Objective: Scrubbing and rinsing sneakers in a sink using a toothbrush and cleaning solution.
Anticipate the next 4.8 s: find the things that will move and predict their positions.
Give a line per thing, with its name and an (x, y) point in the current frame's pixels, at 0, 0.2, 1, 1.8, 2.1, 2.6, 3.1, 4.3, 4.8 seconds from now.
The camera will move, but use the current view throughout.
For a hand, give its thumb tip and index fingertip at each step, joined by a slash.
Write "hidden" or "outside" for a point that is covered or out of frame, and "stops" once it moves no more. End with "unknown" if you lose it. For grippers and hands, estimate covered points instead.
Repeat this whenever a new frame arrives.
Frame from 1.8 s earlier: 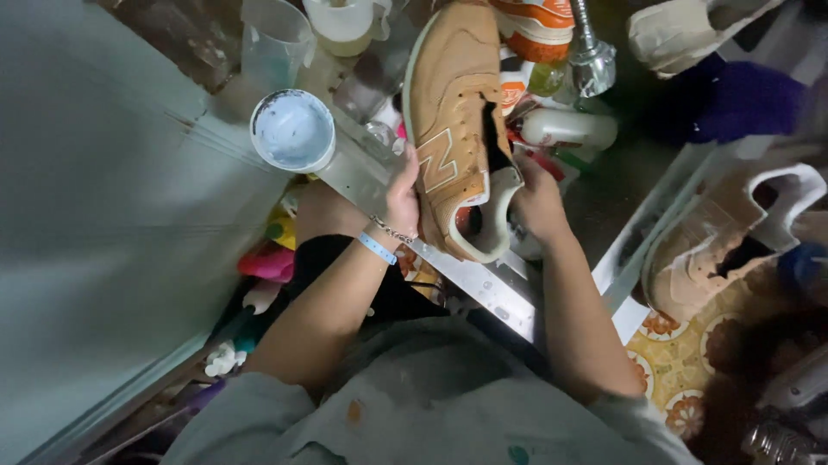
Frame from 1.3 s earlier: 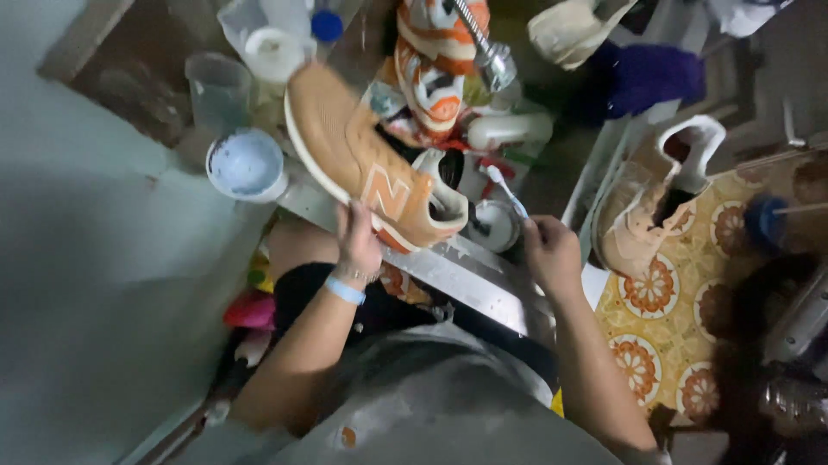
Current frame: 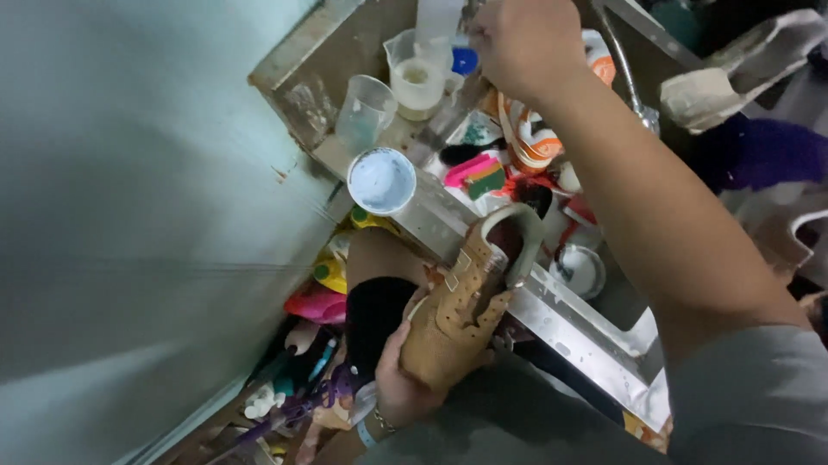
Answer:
pink and blue toothbrush: (515, 94) (491, 58) (550, 240) (540, 250) (533, 256) (565, 231) (593, 240) hidden (519, 89)
left hand: (407, 322)/(436, 294) (410, 323)/(446, 300) (427, 332)/(464, 303) (424, 335)/(463, 304) (424, 333)/(464, 303) (422, 334)/(460, 303) (421, 335)/(460, 307) (404, 325)/(436, 303) (403, 329)/(436, 299)
right hand: (484, 40)/(483, 32) (516, 70)/(513, 59) (570, 248)/(572, 245) (561, 259)/(561, 251) (553, 265)/(554, 257) (583, 243)/(586, 239) (617, 253)/(619, 247) (459, 42)/(470, 42) (549, 96)/(549, 101)

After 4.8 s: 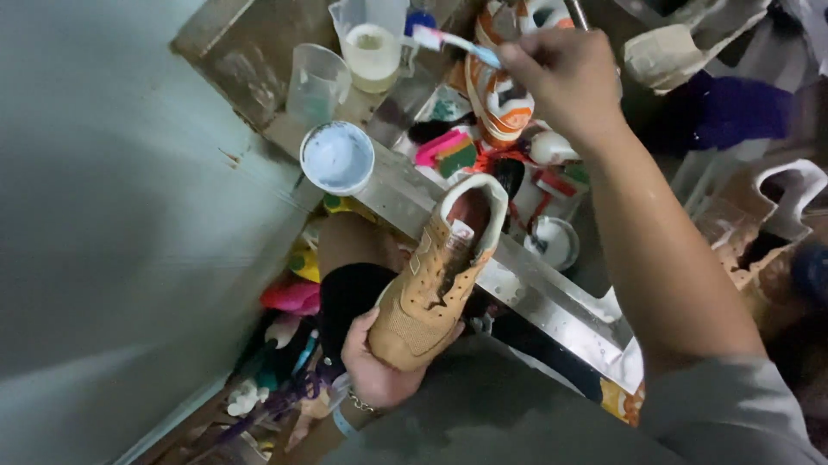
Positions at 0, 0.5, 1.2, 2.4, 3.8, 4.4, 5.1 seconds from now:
tan New Balance sneaker: (436, 275) (445, 270) (443, 270) (444, 274) (451, 270) stops
pink and blue toothbrush: (481, 53) (544, 162) (519, 164) (539, 216) hidden (555, 147) (552, 227)
left hand: (376, 312)/(410, 279) (387, 303)/(425, 273) (388, 305)/(427, 276) (387, 311)/(424, 279) (390, 303)/(424, 281) (396, 308)/(432, 283) (398, 311)/(434, 284)
right hand: (512, 58)/(513, 64) (575, 154)/(573, 148) (563, 144)/(542, 139) (571, 204)/(567, 200) (418, 13)/(423, 12) (586, 154)/(588, 152) (590, 226)/(581, 219)

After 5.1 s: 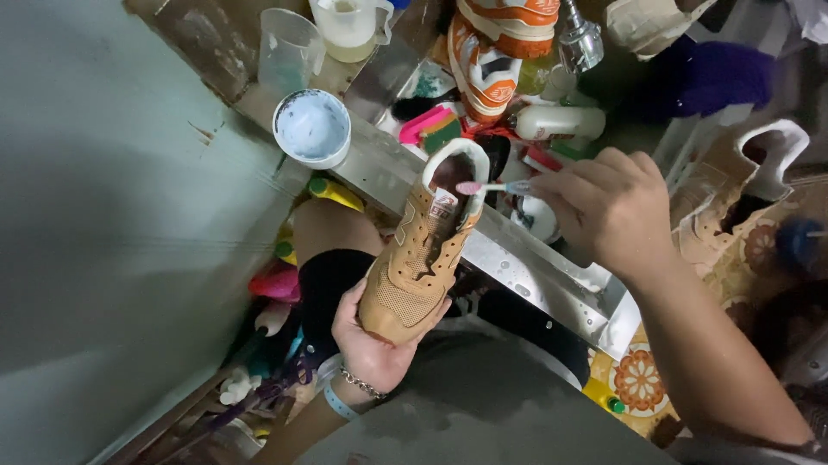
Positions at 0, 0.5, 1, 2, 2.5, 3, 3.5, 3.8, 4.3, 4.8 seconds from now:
pink and blue toothbrush: (516, 187) (515, 161) (481, 131) (483, 86) (435, 19) outside (500, 121) (502, 162) (484, 183) (495, 179)
right hand: (555, 184)/(545, 177) (555, 172)/(541, 156) (512, 138)/(489, 115) (524, 63)/(538, 64) outside outside (526, 123)/(527, 126) (527, 173)/(530, 166) (508, 190)/(509, 182) (519, 189)/(521, 184)

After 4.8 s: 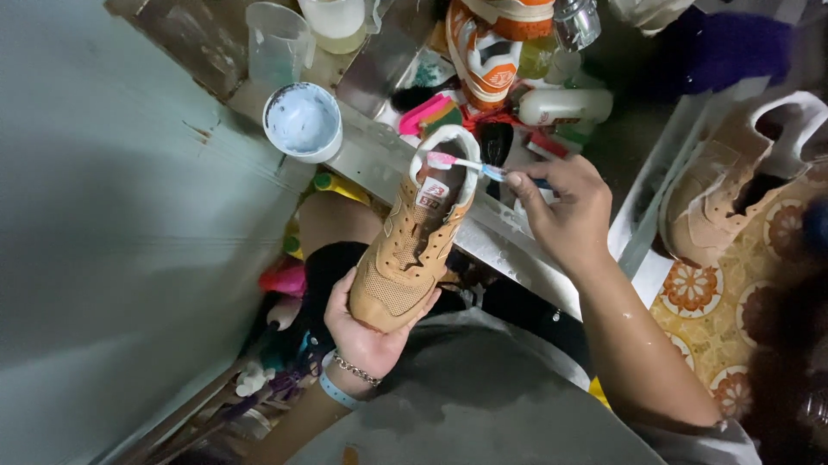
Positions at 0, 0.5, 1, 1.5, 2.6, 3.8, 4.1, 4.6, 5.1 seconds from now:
pink and blue toothbrush: (490, 171) (482, 179) (484, 177) (516, 150) (486, 153) (479, 169) (441, 196) (488, 171) (471, 97)
left hand: (356, 271)/(396, 245) (355, 255)/(384, 247) (354, 254)/(385, 246) (353, 255)/(385, 248) (363, 258)/(391, 248) (367, 272)/(401, 246) (366, 270)/(398, 247) (363, 277)/(401, 247) (360, 275)/(396, 250)
right hand: (515, 180)/(517, 175) (504, 177)/(507, 176) (501, 177)/(512, 178) (542, 149)/(542, 154) (513, 161)/(502, 169) (492, 176)/(503, 188) (459, 227)/(464, 206) (524, 183)/(527, 177) outside

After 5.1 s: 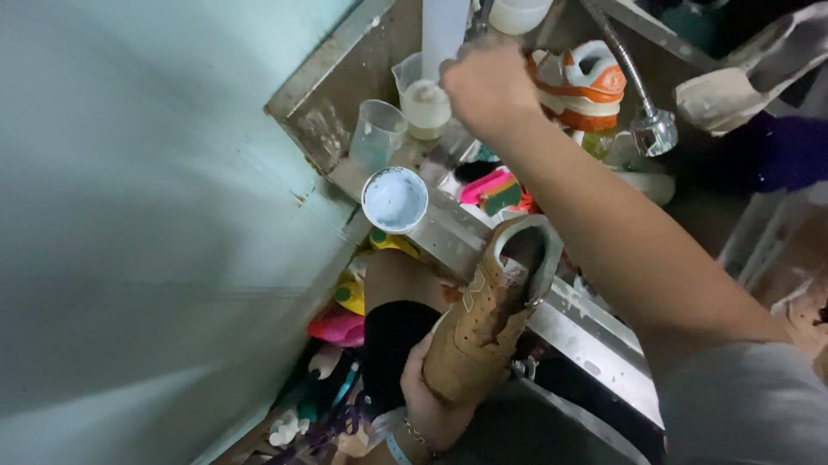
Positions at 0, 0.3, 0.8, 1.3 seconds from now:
pink and blue toothbrush: (561, 194) (553, 156) (541, 99) (591, 245)
left hand: (429, 339)/(464, 317) (429, 335)/(463, 315) (425, 335)/(461, 313) (432, 321)/(454, 314)
right hand: (459, 83)/(465, 81) (469, 67)/(484, 68) (569, 101)/(571, 102) (616, 253)/(622, 247)

